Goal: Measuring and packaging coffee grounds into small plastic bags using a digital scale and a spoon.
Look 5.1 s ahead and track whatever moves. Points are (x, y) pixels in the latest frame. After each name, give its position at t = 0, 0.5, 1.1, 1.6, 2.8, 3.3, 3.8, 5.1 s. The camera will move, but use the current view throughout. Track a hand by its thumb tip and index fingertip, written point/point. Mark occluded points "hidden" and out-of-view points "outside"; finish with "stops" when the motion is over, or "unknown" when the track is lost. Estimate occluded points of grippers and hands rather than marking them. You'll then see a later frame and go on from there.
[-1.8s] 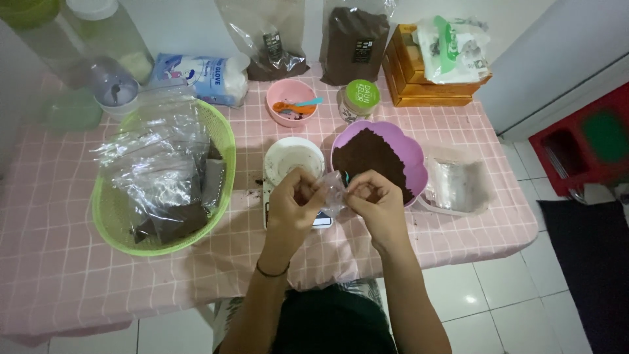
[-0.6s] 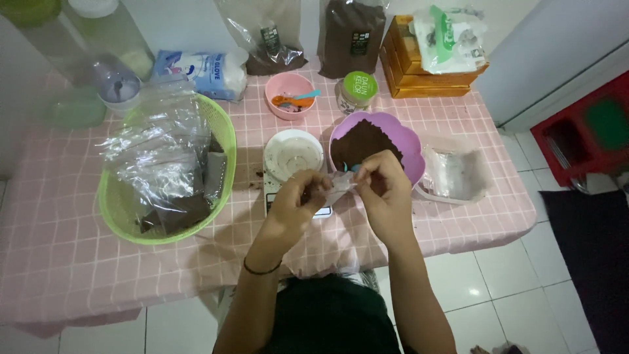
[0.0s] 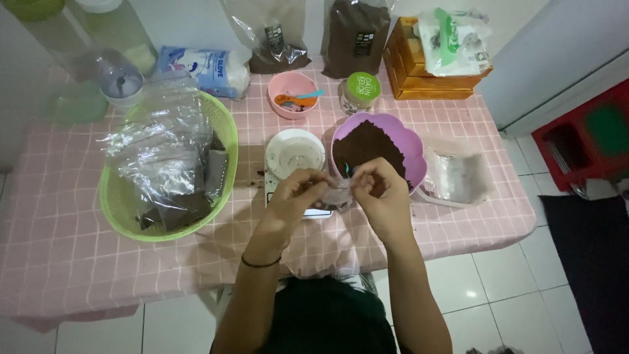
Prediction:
small clear zip bag of coffee grounds: (337, 195) (347, 195) (331, 212) (339, 208) (352, 205) (341, 200) (337, 201) (346, 190)
left hand: (331, 180)/(333, 177) (344, 202)/(341, 193) (315, 213)/(320, 209) (332, 197)/(329, 189) (341, 202)/(342, 198) (327, 187)/(326, 193) (314, 183)/(316, 193) (320, 179)/(316, 176)
right hand: (355, 187)/(354, 178) (362, 187)/(367, 176) (348, 199)/(342, 195) (364, 195)/(374, 187) (369, 177)/(373, 180) (368, 183)/(375, 175) (371, 183)/(377, 180) (377, 181)/(379, 175)

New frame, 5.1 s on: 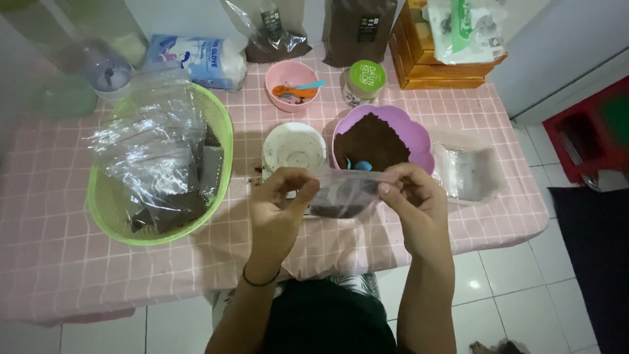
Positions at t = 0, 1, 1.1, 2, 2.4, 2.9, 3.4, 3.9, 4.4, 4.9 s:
small clear zip bag of coffee grounds: (346, 194) (347, 192) (347, 189) (347, 188) (351, 190) (357, 195) (347, 199) (359, 199) (355, 205) (355, 210)
left hand: (317, 181)/(312, 178) (326, 179)/(324, 175) (326, 177)/(322, 174) (323, 176)/(318, 173) (332, 179)/(326, 179) (340, 182)/(336, 179) (319, 183)/(322, 192) (349, 192)/(349, 187) (350, 193)/(347, 191) (354, 204)/(353, 198)
right hand: (380, 183)/(382, 176) (375, 183)/(377, 177) (373, 183)/(376, 176) (380, 179)/(384, 176) (384, 181)/(384, 180) (385, 181)/(383, 182) (355, 198)/(361, 187) (373, 191)/(375, 188) (365, 197)/(371, 196) (362, 199)/(369, 200)

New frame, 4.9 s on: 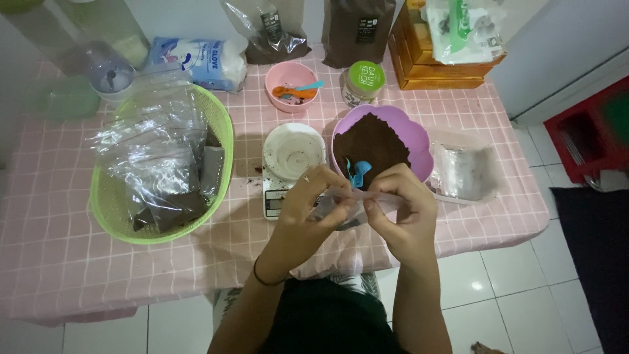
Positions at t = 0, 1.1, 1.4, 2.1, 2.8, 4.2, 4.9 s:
small clear zip bag of coffee grounds: (354, 207) (354, 187) (355, 159) (330, 163) (367, 186) (339, 165) (332, 151)
left hand: (352, 202)/(352, 195) (318, 180)/(322, 172) (342, 201)/(327, 194) (335, 193)/(329, 184) (321, 186)/(311, 161) (326, 207)/(315, 188) (311, 189)/(304, 176)
right hand: (360, 197)/(367, 198) (370, 179)/(373, 181) (344, 196)/(356, 173) (356, 187)/(354, 179) (361, 191)/(372, 188) (337, 190)/(342, 179) (321, 192)/(330, 181)

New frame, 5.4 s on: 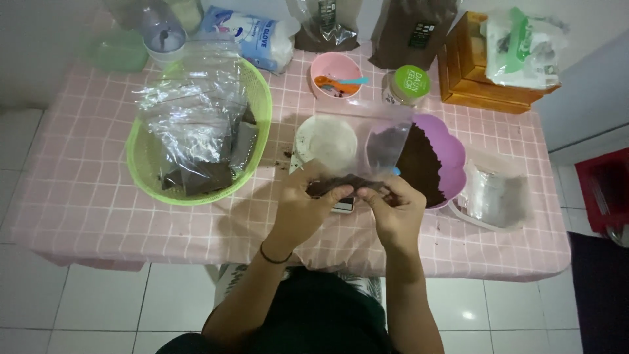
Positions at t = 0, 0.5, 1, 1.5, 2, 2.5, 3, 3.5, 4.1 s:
small clear zip bag of coffee grounds: (356, 153) (370, 156) (364, 166) (364, 173) (363, 180) (354, 176) (359, 184) (364, 179) (364, 181)
left hand: (351, 187)/(340, 179) (342, 178)/(346, 172) (344, 185)/(337, 189) (360, 197)/(353, 173) (360, 198)/(350, 172) (348, 194)/(345, 176) (326, 178)/(334, 175) (347, 186)/(350, 180) (354, 188)/(352, 178)
right hand: (361, 189)/(370, 178) (357, 187)/(366, 181) (361, 191)/(368, 191) (365, 193)/(376, 189) (369, 189)/(379, 182) (353, 203)/(370, 176) (382, 188)/(388, 178) (375, 184)/(381, 177) (377, 188)/(386, 178)

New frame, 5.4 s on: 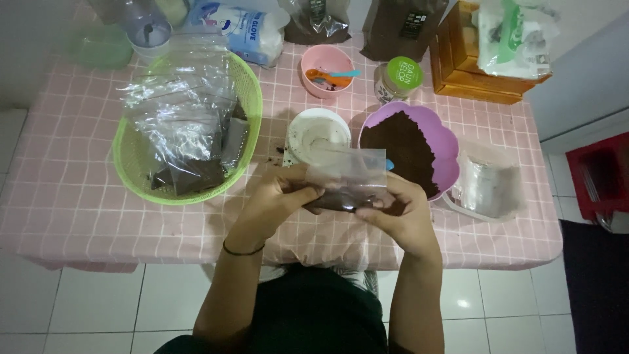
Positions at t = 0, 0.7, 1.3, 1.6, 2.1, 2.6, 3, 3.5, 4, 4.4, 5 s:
small clear zip bag of coffee grounds: (347, 182) (345, 173) (349, 170) (347, 164) (369, 175) (366, 177) (363, 177) (357, 176) (355, 169) (360, 166) (353, 180)
left hand: (326, 188)/(334, 178) (343, 190)/(342, 176) (350, 185)/(351, 179) (364, 186)/(377, 189) (380, 187)/(361, 168) (356, 182)/(341, 169) (344, 177)/(347, 170) (340, 176)/(349, 154) (342, 172)/(366, 160) (357, 186)/(356, 167) (342, 189)/(341, 175)
right hand: (351, 214)/(357, 189) (361, 186)/(362, 178) (381, 176)/(371, 190) (372, 184)/(359, 195) (373, 198)/(380, 191) (374, 193)/(363, 193) (382, 182)/(362, 198) (389, 178)/(366, 208) (380, 177)/(365, 190) (376, 178)/(372, 172) (347, 221)/(363, 180)

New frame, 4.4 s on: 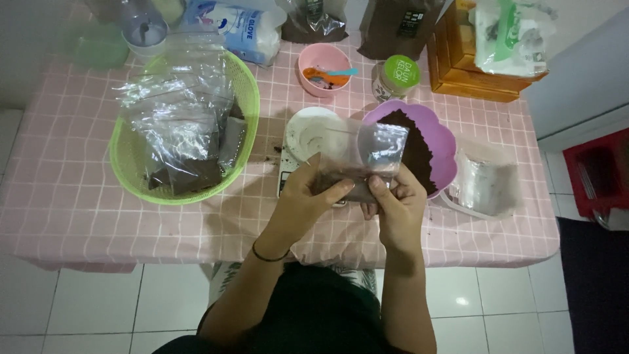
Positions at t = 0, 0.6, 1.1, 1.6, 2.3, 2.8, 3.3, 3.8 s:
small clear zip bag of coffee grounds: (358, 165) (351, 179) (349, 181) (352, 185) (348, 187) (346, 194) (349, 193) (354, 193)
left hand: (355, 185)/(353, 166) (340, 188)/(338, 174) (355, 200)/(352, 179) (352, 193)/(350, 180) (342, 202)/(337, 191) (325, 173)/(331, 176) (334, 174)/(343, 175) (348, 194)/(348, 176)
right hand: (374, 177)/(370, 171) (345, 220)/(361, 179) (352, 197)/(367, 180) (369, 184)/(373, 176) (367, 181)/(373, 181) (343, 219)/(361, 198) (362, 187)/(359, 178) (366, 197)/(360, 180)

